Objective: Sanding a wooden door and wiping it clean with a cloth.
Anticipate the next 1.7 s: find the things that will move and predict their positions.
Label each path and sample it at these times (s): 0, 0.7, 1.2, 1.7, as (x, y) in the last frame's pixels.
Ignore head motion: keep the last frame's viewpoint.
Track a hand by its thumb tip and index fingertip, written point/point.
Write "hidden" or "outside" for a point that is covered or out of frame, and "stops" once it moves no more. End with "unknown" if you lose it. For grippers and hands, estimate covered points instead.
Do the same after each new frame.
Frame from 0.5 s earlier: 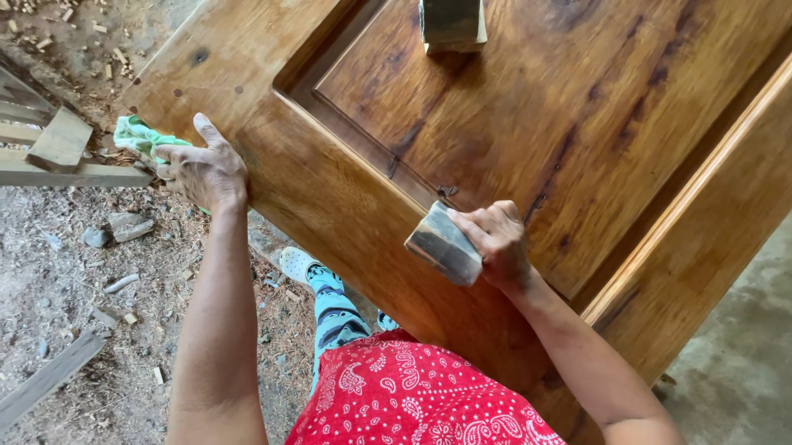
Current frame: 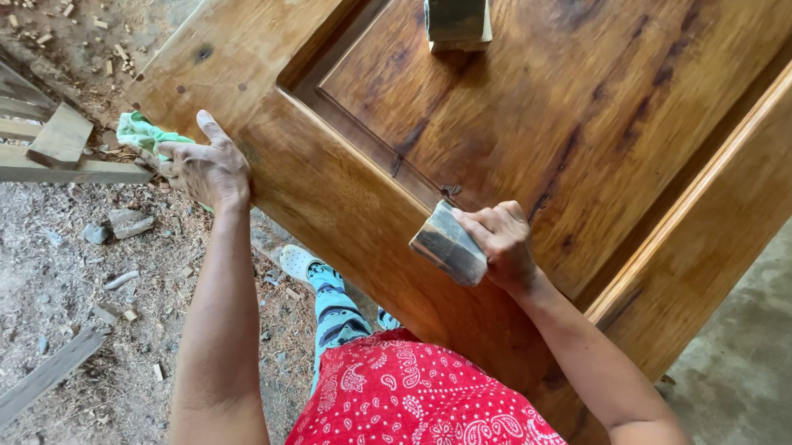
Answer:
worn gray sanding block: (449, 244) (433, 232) (447, 245) (445, 242)
right hand: (454, 227)/(451, 212) (446, 211)/(442, 204) (460, 224)/(454, 214) (456, 215)/(449, 213)

